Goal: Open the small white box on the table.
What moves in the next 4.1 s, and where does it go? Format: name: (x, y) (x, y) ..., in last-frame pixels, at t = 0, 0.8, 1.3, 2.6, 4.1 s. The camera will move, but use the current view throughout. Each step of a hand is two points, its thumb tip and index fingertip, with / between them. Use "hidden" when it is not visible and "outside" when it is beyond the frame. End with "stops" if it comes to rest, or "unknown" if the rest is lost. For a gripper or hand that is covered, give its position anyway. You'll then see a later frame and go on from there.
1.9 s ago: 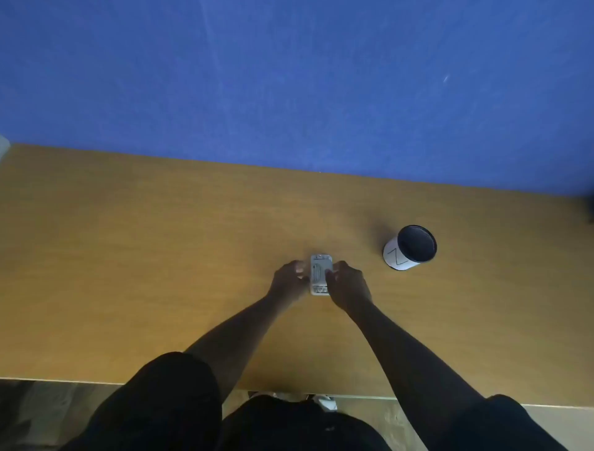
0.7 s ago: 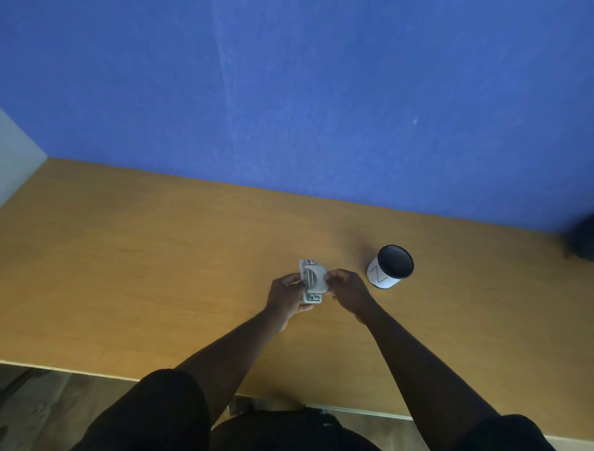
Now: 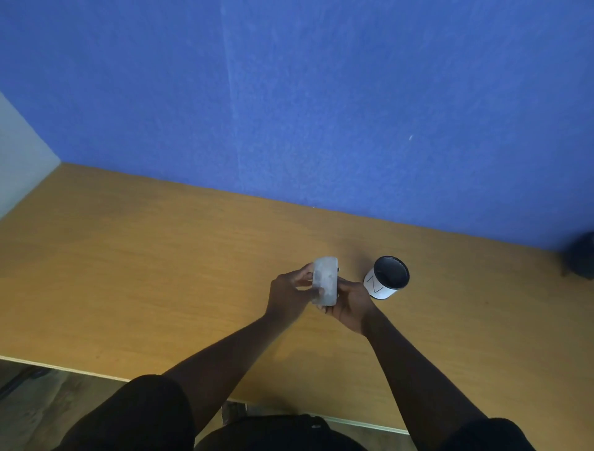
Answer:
grey-white hole punch body (box top): (328, 282) (313, 281) (313, 279) (310, 275) (324, 269)
translucent plastic tray: (325, 281) hidden hidden hidden (300, 274)
left hand: (323, 292)/(314, 264) (303, 270)/(315, 274) (304, 260)/(314, 268) (301, 285)/(314, 272) (292, 284)/(301, 271)
right hand: (329, 281)/(313, 280) (318, 273)/(321, 275) (318, 269)/(314, 273) (318, 262)/(314, 266) (332, 276)/(320, 266)

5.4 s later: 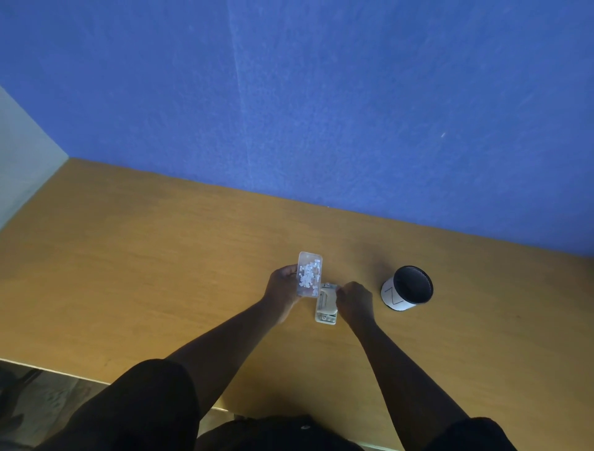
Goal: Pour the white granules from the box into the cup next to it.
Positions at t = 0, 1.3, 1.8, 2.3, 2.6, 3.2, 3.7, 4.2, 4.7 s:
translucent plastic tray: (309, 274) (425, 268) (426, 270) (429, 274) (425, 274) (429, 270) (426, 280) (376, 268) (308, 277)
left hand: (306, 282)/(315, 271) (410, 265)/(415, 265) (416, 269)/(410, 273) (418, 270)/(414, 275) (414, 273)/(415, 276) (416, 270)/(411, 278) (417, 280)/(416, 281) (373, 267)/(369, 269) (302, 272)/(309, 272)
right hand: (343, 290)/(341, 296) (444, 273)/(437, 267) (445, 276)/(437, 274) (448, 280)/(441, 288) (444, 283)/(436, 283) (452, 284)/(453, 261) (441, 296)/(440, 273) (389, 275)/(382, 273) (345, 294)/(347, 293)

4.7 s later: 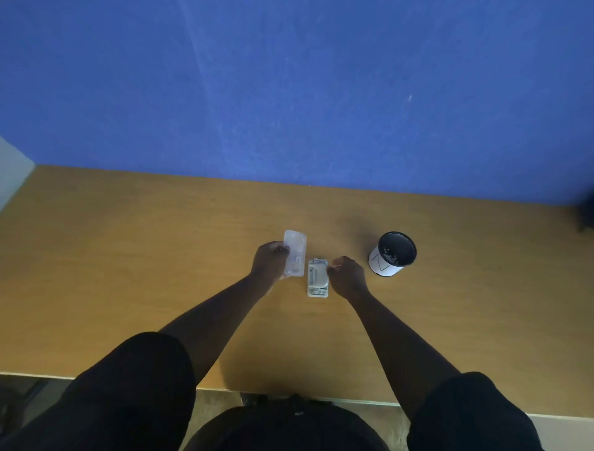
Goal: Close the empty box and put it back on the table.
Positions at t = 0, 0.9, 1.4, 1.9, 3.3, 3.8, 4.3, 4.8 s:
grey-white hole punch body (box top): (318, 278) (311, 263) (298, 262) (297, 261) (295, 265) (304, 266) (304, 268) (307, 272)
left hand: (287, 250)/(294, 249) (283, 265)/(290, 259) (287, 268)/(296, 262) (292, 275)/(299, 261) (284, 246)/(292, 250) (298, 248)/(303, 254) (307, 268)/(304, 271) (308, 271)/(298, 284)
right hand: (332, 266)/(334, 266) (321, 267)/(313, 259) (311, 257)/(304, 255) (308, 251)/(304, 252) (316, 264)/(308, 263) (316, 245)/(311, 249) (307, 256)/(303, 258) (311, 264)/(311, 274)

